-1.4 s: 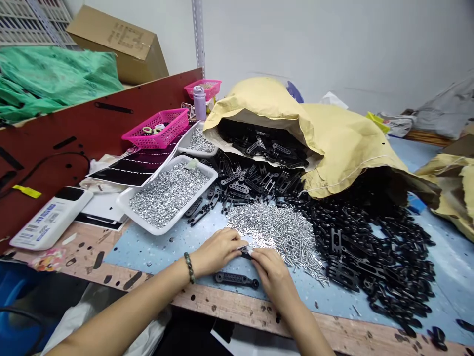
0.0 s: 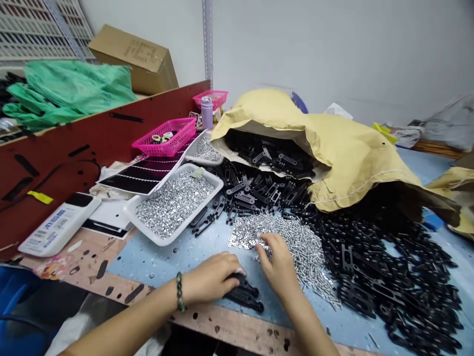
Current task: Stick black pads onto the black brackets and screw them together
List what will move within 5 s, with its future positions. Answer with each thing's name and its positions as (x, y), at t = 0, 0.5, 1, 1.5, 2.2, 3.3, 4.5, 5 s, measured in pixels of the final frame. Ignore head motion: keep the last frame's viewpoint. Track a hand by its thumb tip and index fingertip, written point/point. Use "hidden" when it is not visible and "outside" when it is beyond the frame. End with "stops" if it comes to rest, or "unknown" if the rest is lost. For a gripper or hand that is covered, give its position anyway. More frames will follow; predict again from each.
black plastic bracket: hidden hidden (246, 234) (258, 237) (245, 238) (241, 259) (239, 264) (238, 258)
small black pad: hidden hidden hidden (273, 233) (254, 235) (252, 262) (251, 270) (250, 266)
left hand: (240, 281)/(248, 280) (233, 232)/(237, 214) (248, 235)/(248, 231) (262, 239)/(260, 240) (245, 238)/(240, 244) (244, 258)/(252, 260) stops
right hand: (255, 243)/(253, 237) (247, 230)/(244, 222) (312, 221)/(300, 215) (277, 237)/(271, 233) (263, 258)/(262, 262) (260, 270)/(254, 264) (260, 276)/(253, 273) (259, 275)/(254, 274)

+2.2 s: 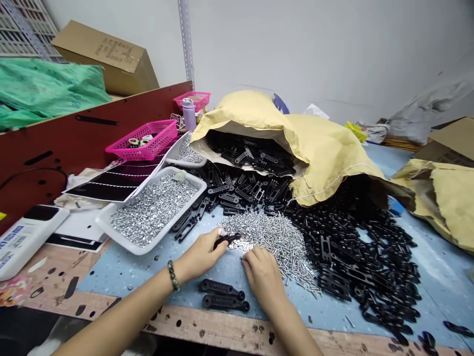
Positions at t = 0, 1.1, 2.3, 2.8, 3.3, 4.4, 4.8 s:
black plastic bracket: (221, 240) (222, 261) (221, 266) (220, 261) (221, 273) (225, 281) (225, 281)
small black pad: (236, 236) (236, 263) (235, 272) (235, 267) (237, 280) (242, 285) (242, 285)
left hand: (228, 240)/(224, 246) (228, 261)/(237, 262) (227, 262)/(234, 266) (228, 261)/(236, 263) (223, 271)/(233, 271) (251, 226)/(247, 232) (248, 230)/(246, 232)
right hand: (248, 259)/(247, 263) (245, 270)/(238, 265) (244, 277)/(238, 274) (243, 276)/(239, 275) (247, 255)/(242, 249) (287, 209)/(281, 206) (282, 211)/(279, 210)

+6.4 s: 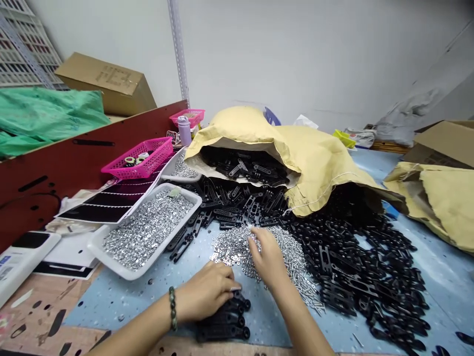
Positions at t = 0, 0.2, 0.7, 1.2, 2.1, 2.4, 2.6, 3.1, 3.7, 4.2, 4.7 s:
black plastic bracket: hidden hidden (245, 263) (236, 255) (215, 255) (225, 270) (230, 276) (230, 287) (236, 293) stops
small black pad: hidden hidden hidden (272, 223) (232, 241) (246, 266) (246, 277) (247, 289) (248, 287) hidden hidden
left hand: (235, 292)/(244, 291) (229, 269)/(238, 258) (249, 248)/(250, 261) (248, 247)/(248, 251) (225, 250)/(220, 257) (235, 268)/(236, 271) (239, 276)/(245, 274) (234, 273)/(242, 271) (281, 246)/(281, 247) (251, 243)/(251, 246) (236, 291)/(236, 300)
right hand: (248, 239)/(245, 229) (236, 209)/(234, 203) (261, 252)/(254, 248) (276, 227)/(270, 224) (247, 275)/(240, 272) (256, 279)/(251, 269) (255, 282)/(245, 276) (270, 276)/(264, 265) (294, 254)/(289, 252) (244, 282)/(238, 288) (245, 285)/(240, 292)

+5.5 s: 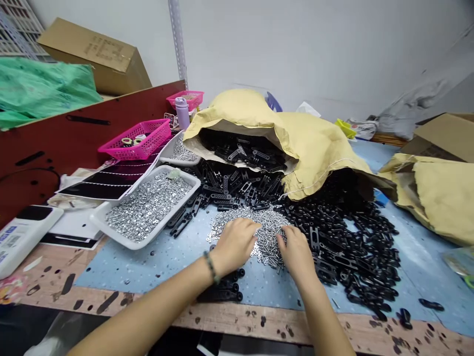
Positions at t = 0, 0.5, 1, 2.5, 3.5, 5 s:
left hand: (254, 238)/(260, 231) (273, 219)/(272, 222) (231, 242)/(236, 247) (195, 326)/(209, 304) (237, 293)/(247, 279) (226, 302)/(227, 251)
right hand: (280, 234)/(279, 230) (283, 238)/(283, 239) (250, 268)/(247, 266) (266, 247)/(273, 250) (254, 277)/(255, 278) (420, 343)/(430, 309)

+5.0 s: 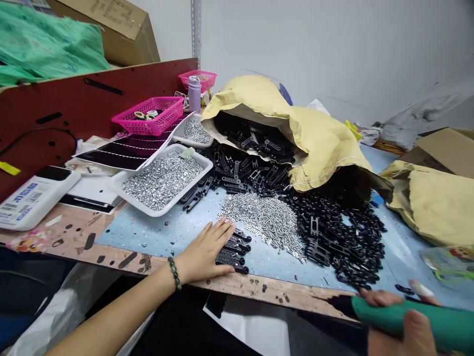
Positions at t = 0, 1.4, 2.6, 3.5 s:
green electric screwdriver: (415, 319) (301, 219) (289, 208) (296, 224)
right hand: (403, 295)/(414, 274) (272, 216)/(274, 210) (257, 211)/(260, 208) (269, 227)/(269, 221)

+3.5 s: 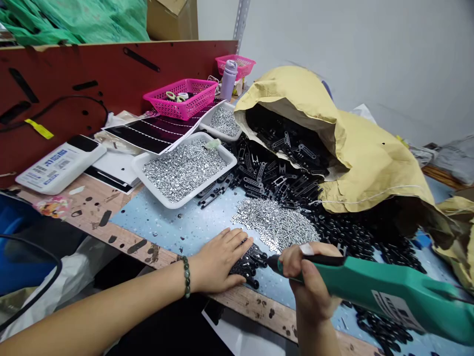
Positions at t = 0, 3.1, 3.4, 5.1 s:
green electric screwdriver: (374, 290) (340, 290) hidden (335, 283)
right hand: (305, 260)/(307, 252) (287, 271)/(283, 261) unknown

